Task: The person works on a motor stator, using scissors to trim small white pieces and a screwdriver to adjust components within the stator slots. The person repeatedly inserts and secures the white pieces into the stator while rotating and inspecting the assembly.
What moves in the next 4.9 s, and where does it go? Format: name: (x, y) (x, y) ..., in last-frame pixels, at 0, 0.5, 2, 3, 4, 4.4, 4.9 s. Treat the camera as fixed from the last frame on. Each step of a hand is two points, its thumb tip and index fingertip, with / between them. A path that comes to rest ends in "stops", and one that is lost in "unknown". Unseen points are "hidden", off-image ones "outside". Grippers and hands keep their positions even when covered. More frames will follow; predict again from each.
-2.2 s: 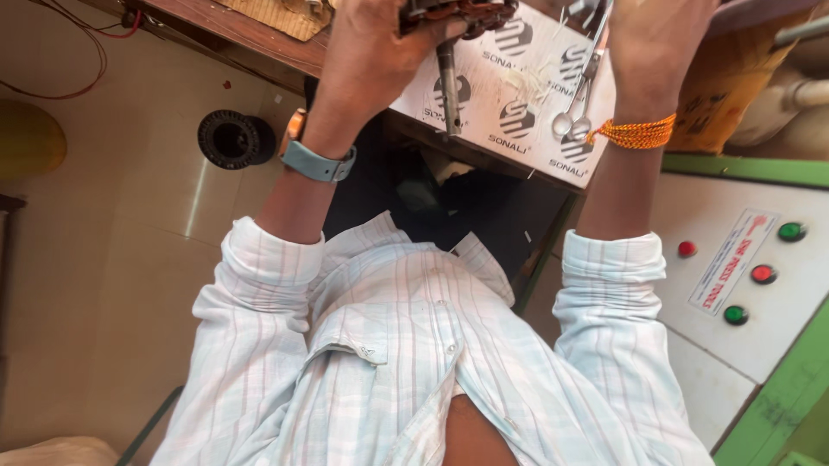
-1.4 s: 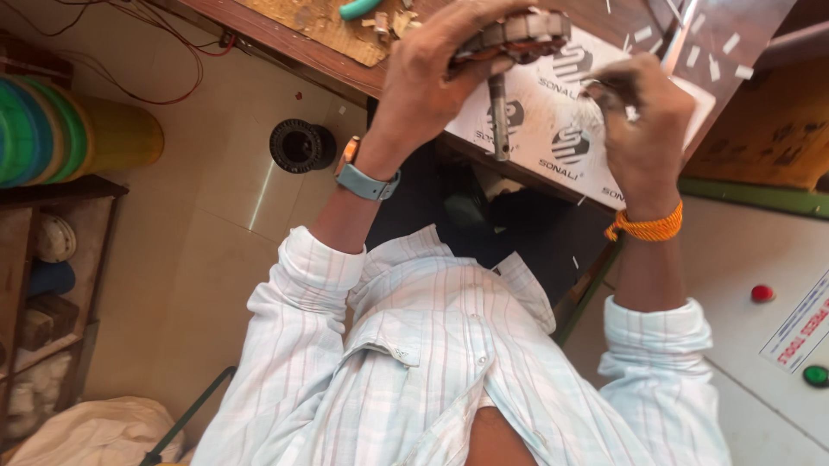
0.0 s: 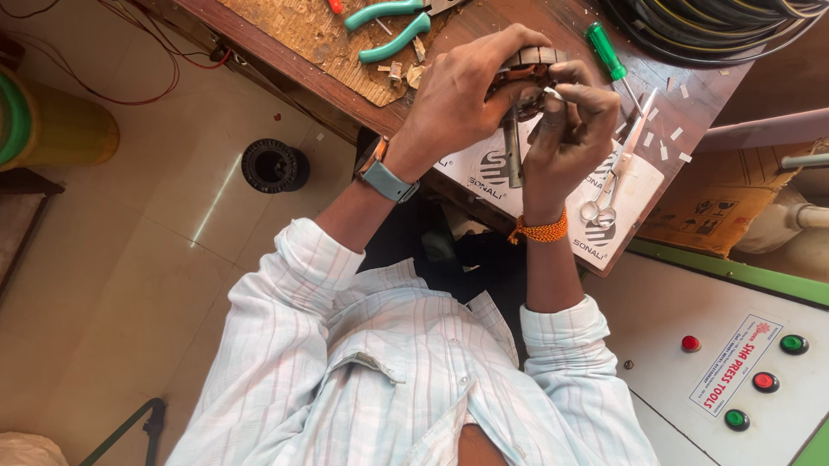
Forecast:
small white insulation strip: (552, 93) (541, 102) (554, 87) (535, 92) (540, 88) stops
left hand: (530, 84)/(542, 41) (534, 78)/(552, 34) (538, 97)/(553, 53) (538, 106)/(552, 60) (538, 98)/(547, 56) (534, 93)/(542, 63) (539, 98)/(546, 61)
right hand: (554, 95)/(563, 94) (538, 104)/(551, 99) (562, 83)/(565, 83) (547, 95)/(551, 100) (556, 92)/(553, 91) stops

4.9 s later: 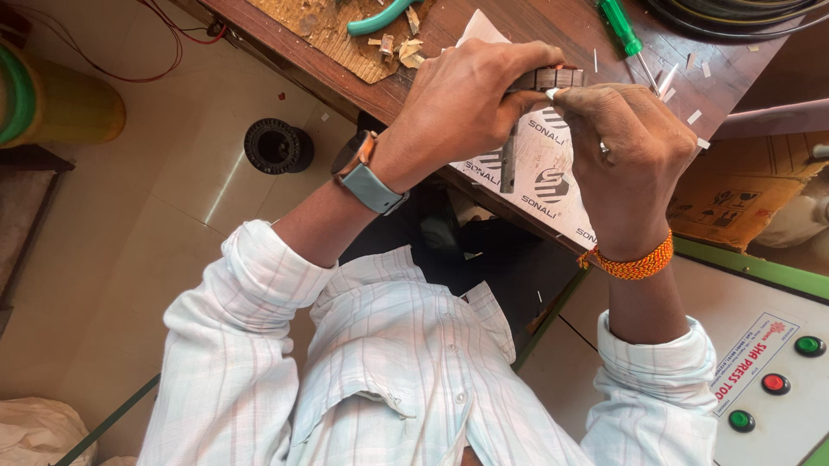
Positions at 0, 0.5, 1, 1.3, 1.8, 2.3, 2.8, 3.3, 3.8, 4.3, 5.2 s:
motor stator with copper windings: (541, 83) (543, 82) (549, 81) (542, 98) (542, 107) (538, 108) (504, 109) (520, 96) (524, 91) (524, 81) (533, 99)
small white insulation strip: (552, 93) (545, 92) (544, 92) (537, 99) (545, 102) (570, 104) (596, 107) (624, 109) (538, 147) (551, 124) (594, 105)
left hand: (544, 98)/(553, 54) (553, 97)/(549, 59) (553, 94)/(528, 75) (550, 92)/(533, 75) (550, 94)/(535, 83) (542, 103)/(526, 88) (556, 79)/(539, 63) (527, 97)/(524, 63) (530, 106)/(539, 59) (525, 95)/(543, 51) (537, 114)/(554, 73)
right hand: (565, 97)/(569, 96) (558, 99)/(556, 98) (565, 104)/(556, 98) (556, 115)/(548, 107) (565, 114)/(552, 112) (547, 109)/(540, 102) (546, 111)/(553, 89) (621, 104)/(627, 100) (536, 139)/(550, 145) (546, 131)/(559, 117) (599, 106)/(614, 93)

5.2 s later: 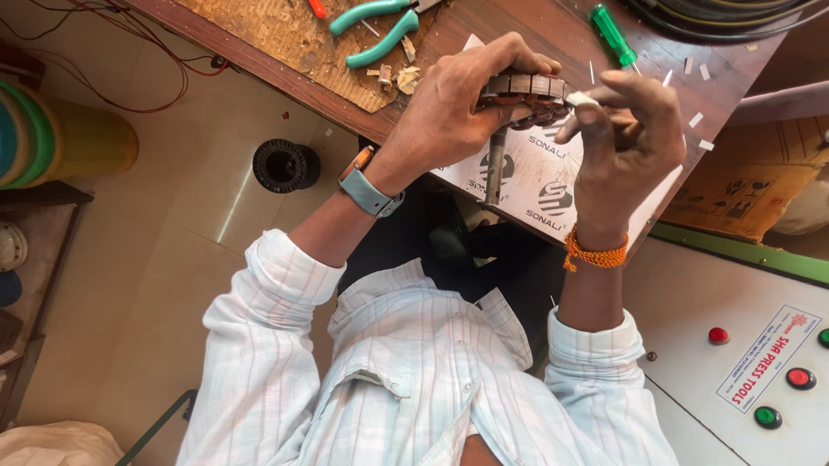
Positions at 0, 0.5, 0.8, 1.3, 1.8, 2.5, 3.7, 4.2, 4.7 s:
small white insulation strip: (582, 100) (561, 99) (549, 103) (544, 102) (539, 102) (538, 101) (523, 104) stops
left hand: (529, 112)/(541, 72) (529, 106)/(536, 72) (534, 109)/(538, 73) (530, 108)/(535, 72) (530, 103)/(537, 69) (526, 96)/(531, 68) (526, 112)/(529, 67) (533, 109)/(523, 77) (523, 104)/(520, 82)
right hand: (586, 100)/(600, 87) (560, 99)/(572, 97) (552, 104)/(556, 105) (555, 99)/(559, 100) (542, 104)/(553, 98) (540, 103)/(550, 99) (540, 109)/(539, 112) (541, 117)/(531, 113) (545, 116)/(529, 108)

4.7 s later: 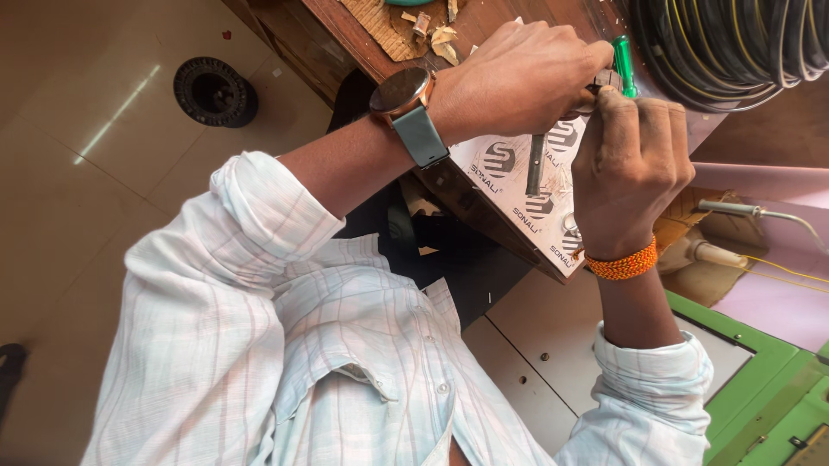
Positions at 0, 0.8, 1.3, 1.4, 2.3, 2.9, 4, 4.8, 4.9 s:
motor stator with copper windings: (593, 85) (580, 94) (565, 116) (562, 118) (575, 113) (591, 99) (573, 92) (587, 93) (595, 94)
green-handled screwdriver: (627, 83) (627, 83) (627, 83) (627, 83) (627, 83) (628, 82) (691, 117) (681, 140) (655, 165)
small white insulation strip: (599, 89) (591, 97) (563, 139) (564, 145) hidden hidden hidden hidden hidden
left hand: (579, 90)/(584, 65) (578, 110)/(570, 77) (562, 149)/(570, 89) (565, 153)/(565, 97) (571, 142)/(575, 93) (575, 101)/(596, 60) (587, 116)/(605, 60) (582, 111)/(616, 61) (586, 111)/(619, 60)
right hand: (615, 106)/(607, 93) (583, 103)/(624, 84) (564, 147)/(593, 99) (567, 147)/(592, 104) (590, 137)/(599, 99) (630, 99)/(671, 56) (685, 107)/(714, 92) (679, 134)/(712, 125) (662, 136)/(697, 138)

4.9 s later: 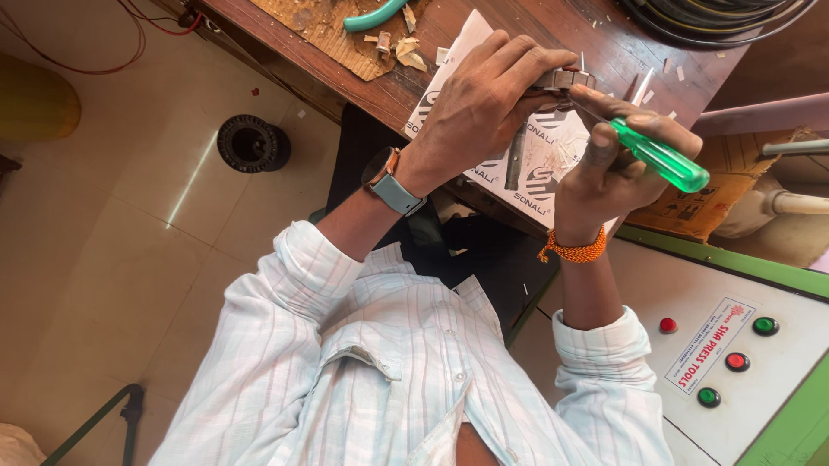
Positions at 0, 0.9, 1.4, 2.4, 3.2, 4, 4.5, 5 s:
motor stator with copper windings: (554, 85) (551, 85) (540, 91) (538, 118) (533, 104) (531, 89) (538, 119) (522, 119)
green-handled screwdriver: (632, 140) (653, 108) (649, 117) (640, 134) (649, 126) (626, 111) (648, 148) (631, 163)
left hand: (551, 103)/(567, 51) (547, 102)/(564, 52) (542, 107)/(557, 59) (534, 155)/(561, 111) (517, 134)/(535, 80) (532, 107)/(548, 54) (533, 145)/(560, 89) (532, 173)/(559, 100)
right hand: (612, 116)/(652, 111) (628, 107)/(653, 86) (632, 109)/(652, 92) (598, 120)/(640, 95) (634, 125)/(644, 101) (604, 109)/(608, 95) (634, 146)/(627, 133) (622, 166)/(625, 146)

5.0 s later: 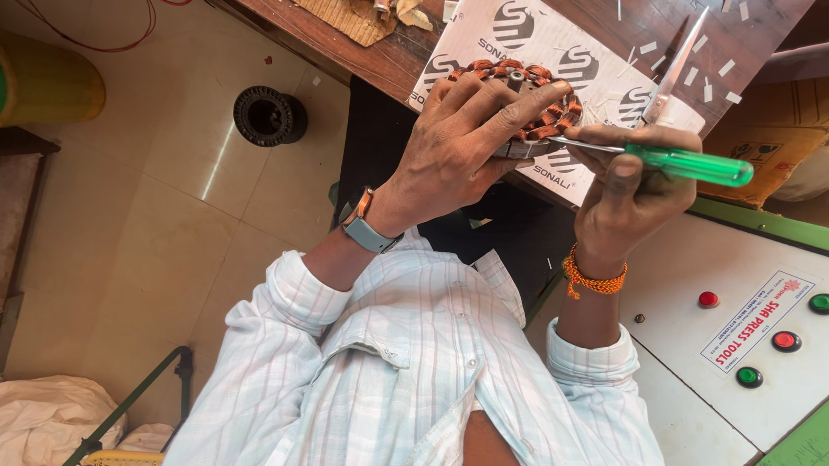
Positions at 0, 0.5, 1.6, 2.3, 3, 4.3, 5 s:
motor stator with copper windings: (516, 106) (516, 108) (524, 108) (510, 117) (511, 129) (509, 117) (544, 51)
green-handled screwdriver: (645, 155) (621, 182) (680, 123) (680, 116) (613, 49) stops
left hand: (532, 165)/(554, 87) (529, 165)/(557, 122) (528, 152)/(554, 104) (504, 179)/(483, 105) (506, 189)/(475, 124) (516, 184)/(437, 61) (526, 121)/outside
right hand: (633, 161)/(642, 131) (591, 167)/(621, 140) (612, 135)/(630, 106) (630, 121)/(639, 120) (625, 166)/(614, 170) (602, 135)/(598, 87) (623, 102)/(634, 26)

